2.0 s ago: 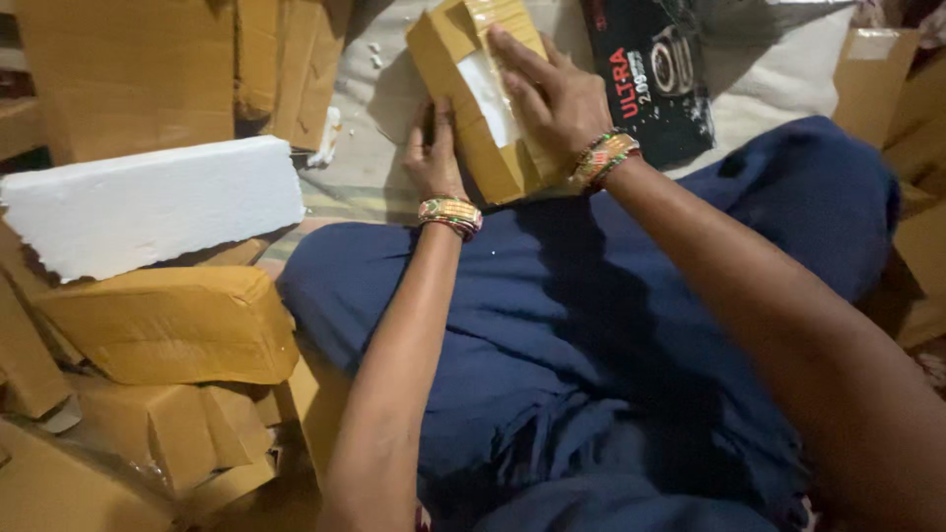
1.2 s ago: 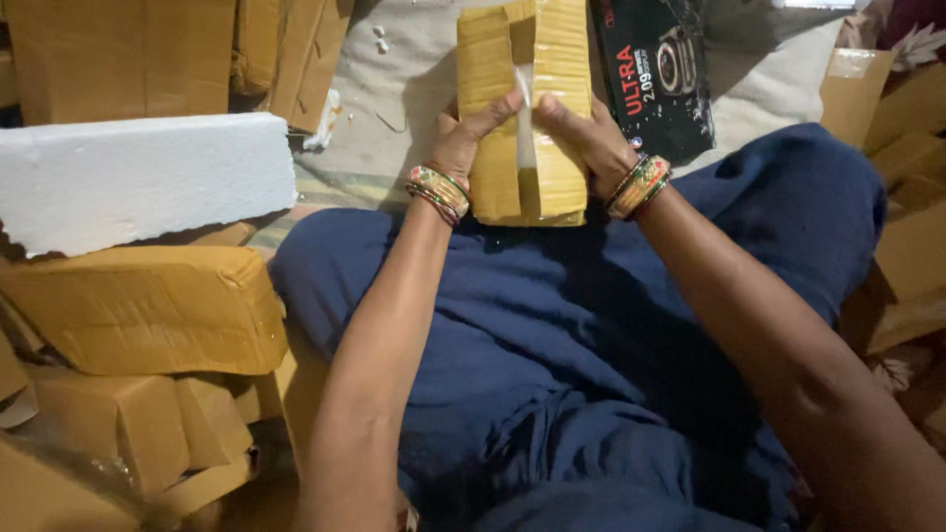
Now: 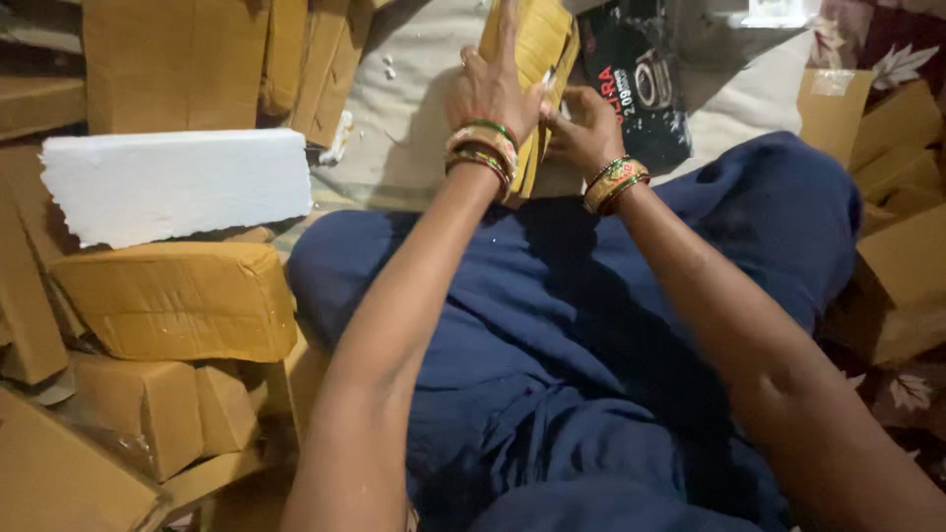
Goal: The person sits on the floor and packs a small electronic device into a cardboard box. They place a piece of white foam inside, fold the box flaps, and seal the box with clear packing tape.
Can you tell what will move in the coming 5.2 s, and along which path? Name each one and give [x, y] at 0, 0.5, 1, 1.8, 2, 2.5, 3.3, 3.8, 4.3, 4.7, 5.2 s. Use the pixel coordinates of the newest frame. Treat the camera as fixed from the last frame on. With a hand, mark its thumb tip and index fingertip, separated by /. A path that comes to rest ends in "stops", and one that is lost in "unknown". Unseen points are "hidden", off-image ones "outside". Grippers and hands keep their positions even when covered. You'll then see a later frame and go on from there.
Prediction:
small yellow-taped cardboard box: [529, 86] [534, 71] [545, 78] [463, 107] [457, 112] [489, 112] [474, 110] [473, 105] [474, 112] [468, 98] [500, 98]
left hand: [536, 92]/[495, 5] [529, 66]/[497, 20] [538, 118]/[508, 78] [462, 120]/[449, 115] [482, 124]/[449, 118] [499, 137]/[478, 63] [501, 134]/[490, 99] [455, 110]/[455, 95] [457, 112]/[454, 107] [455, 93]/[439, 76] [453, 45]/[430, 31]
right hand: [541, 105]/[553, 88] [524, 26]/[549, 11] [549, 34]/[582, 13] [496, 144]/[531, 54] [496, 140]/[517, 57] [545, 129]/[557, 103] [534, 130]/[533, 105] [516, 135]/[516, 110] [526, 70]/[506, 62] [439, 126]/[480, 14] [507, 23]/[511, 13]

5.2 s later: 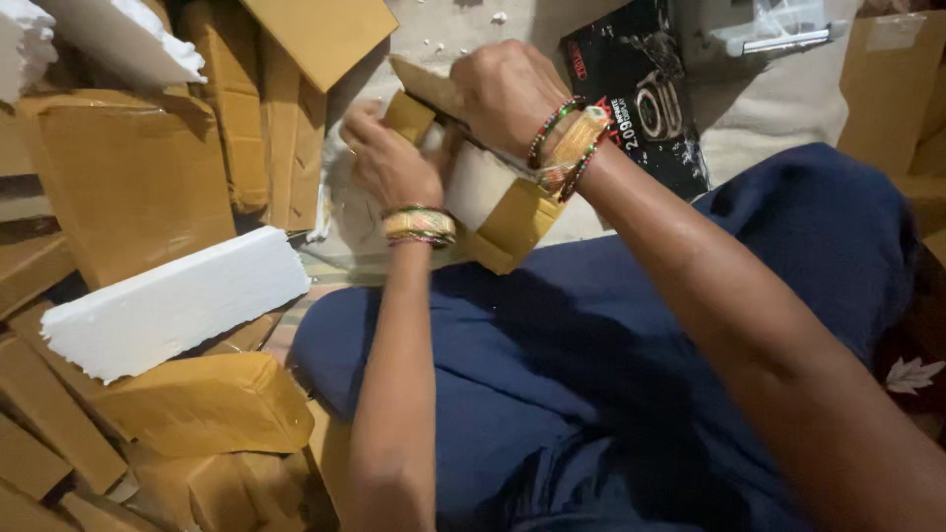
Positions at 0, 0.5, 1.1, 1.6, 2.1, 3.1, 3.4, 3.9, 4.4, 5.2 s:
small yellow-taped cardboard box: [476, 170] [498, 139] [479, 154] [476, 154] [477, 150] [472, 143] [493, 146] [511, 153] [505, 191] [474, 187]
left hand: [417, 121]/[391, 111] [455, 130]/[423, 105] [445, 128]/[417, 75] [463, 149]/[446, 106] [465, 143]/[426, 76] [451, 120]/[410, 57] [461, 152]/[419, 82] [443, 131]/[431, 87] [442, 194]/[435, 169] [409, 153]/[397, 136]
right hand: [468, 99]/[471, 86] [412, 68]/[407, 18] [438, 103]/[435, 68] [432, 128]/[443, 95] [414, 117]/[420, 102] [448, 83]/[455, 38] [532, 70]/[544, 46] [597, 149]/[592, 25] [567, 190]/[556, 141] [530, 171]/[532, 95]

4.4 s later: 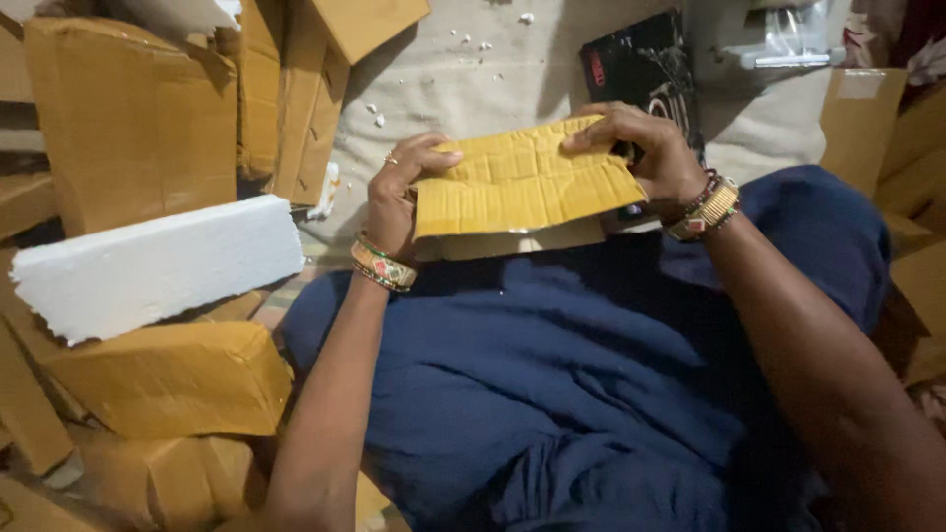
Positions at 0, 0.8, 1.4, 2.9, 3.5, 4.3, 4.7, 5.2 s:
small yellow-taped cardboard box: [525, 185] [492, 179] [501, 176] [533, 148] [503, 137] [517, 149] stops
left hand: [462, 181]/[460, 155] [432, 138]/[421, 121] [448, 188]/[416, 119] [516, 193]/[497, 175] [450, 149]/[454, 150] [468, 138]/[460, 111] [481, 131]/[471, 91] [473, 142]/[457, 89]
right hand: [583, 190]/[579, 142] [550, 168]/[561, 95] [553, 157]/[563, 74] [544, 124]/[611, 35] [518, 177]/[500, 140] [529, 198]/[474, 128] [513, 202]/[489, 129] [511, 220]/[492, 125]

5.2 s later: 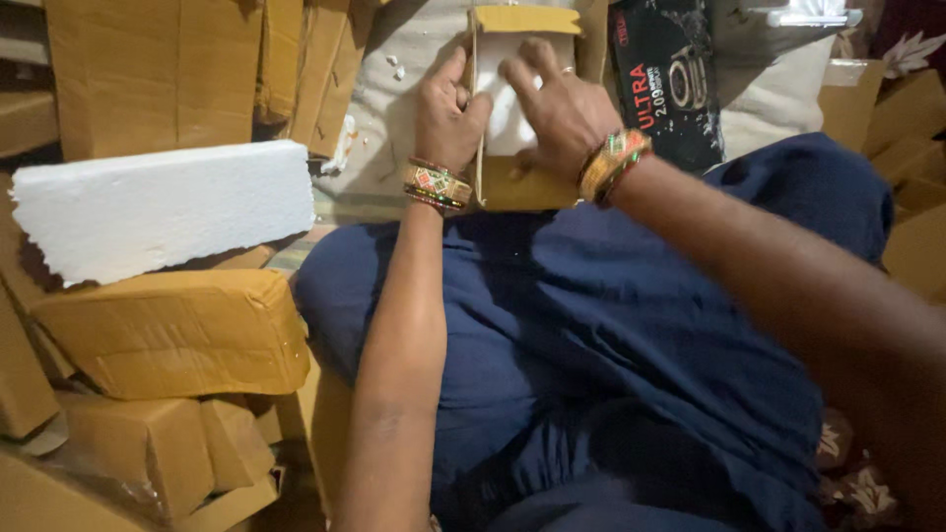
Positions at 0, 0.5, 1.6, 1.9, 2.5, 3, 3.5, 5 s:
left hand: [483, 93]/[470, 38] [486, 87]/[467, 35] [494, 91]/[493, 53] [503, 87]/[464, 26] [522, 93]/[464, 27] [528, 95]/[486, 49] [498, 64]/[455, 26] [553, 71]/[566, 24]
right hand: [518, 172]/[506, 73] [519, 169]/[511, 17] [523, 155]/[517, 67] [524, 129]/[518, 52] [593, 78]/[590, 43] [552, 75]/[584, 20] [543, 64]/[579, 17] [559, 111]/[614, 85]

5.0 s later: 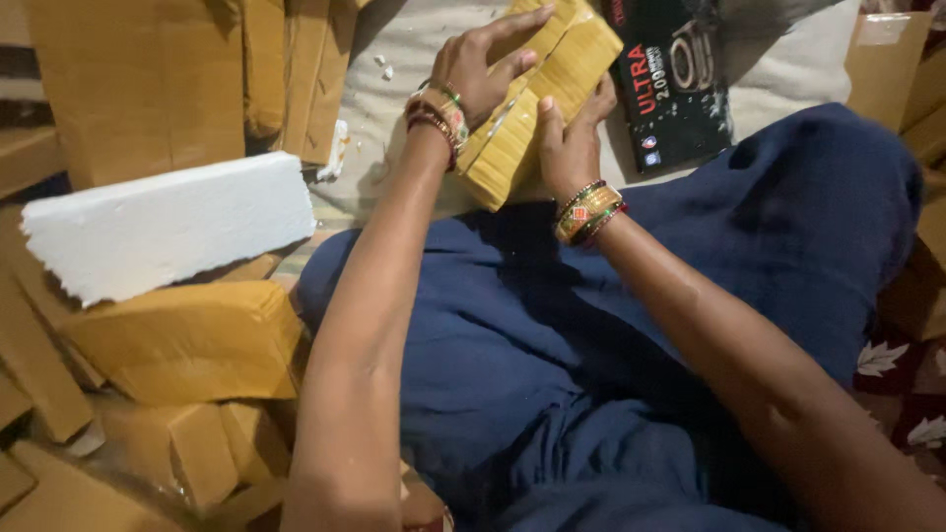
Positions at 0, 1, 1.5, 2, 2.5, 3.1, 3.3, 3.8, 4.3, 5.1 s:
small yellow-taped cardboard box: [532, 96] [496, 107] [490, 124] [488, 128] [493, 125] [490, 115] [489, 126] [495, 133] [493, 117] [471, 103]
left hand: [531, 60]/[540, 9] [508, 170]/[509, 90] [467, 121]/[467, 110] [458, 120]/[454, 118] [472, 167]/[443, 109] [487, 138]/[413, 87] [464, 158]/[397, 168] [460, 114]/[396, 96] [479, 107]/[406, 81] [454, 88]/[400, 60]
right hand: [544, 100]/[602, 67] [534, 126]/[508, 54] [530, 114]/[528, 92] [526, 183]/[527, 98] [546, 175]/[534, 96] [490, 182]/[474, 78] [486, 182]/[484, 77] [521, 104]/[518, 56] [499, 84]/[511, 17] [460, 65]/[469, 1]

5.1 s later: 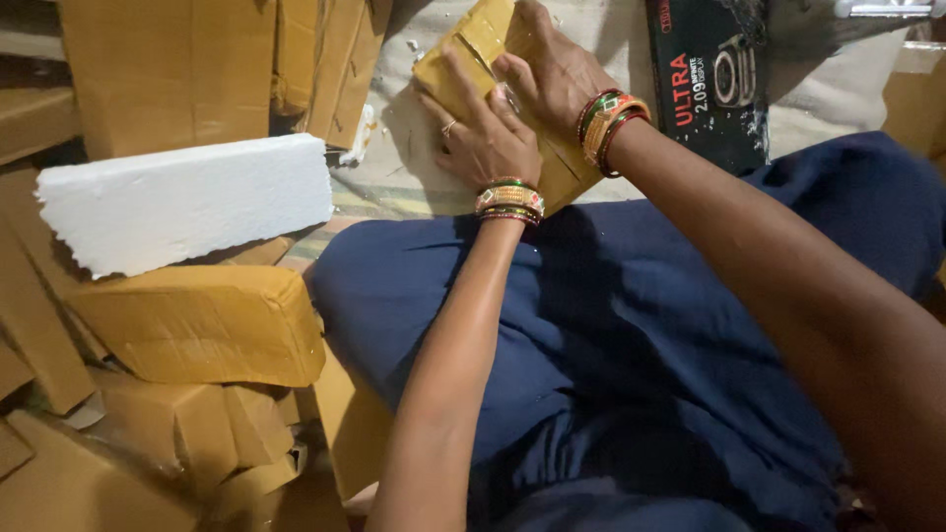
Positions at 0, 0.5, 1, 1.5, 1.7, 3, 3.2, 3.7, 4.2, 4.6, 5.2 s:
black ULTRA smartwatch box lid: [709, 83] [709, 83] [709, 83] [709, 83] [709, 83] [663, 80] [609, 88] [676, 130] [651, 103] [638, 88] [619, 67]
white tray with smartwatch and orange strap: hidden hidden hidden hidden hidden hidden hidden [732, 145] [732, 145] [732, 145] [859, 161]
left hand: [495, 87]/[443, 52] [494, 77]/[480, 25] [536, 76]/[475, 31] [526, 78]/[472, 36] [526, 76]/[473, 33] [510, 74]/[495, 42] [518, 69]/[506, 46] [545, 76]/[565, 56] [539, 73]/[559, 45] [534, 76]/[573, 5] [557, 70]/[590, 19]
right hand: [503, 63]/outside [513, 62]/[523, 17] [544, 129]/[551, 80] [864, 52]/[885, 38] outside [693, 129]/[691, 133] [679, 131]/[683, 135] [796, 134]/[809, 129] [738, 30]/[748, 24] [681, 75]/[687, 72] [776, 48]/[800, 48]

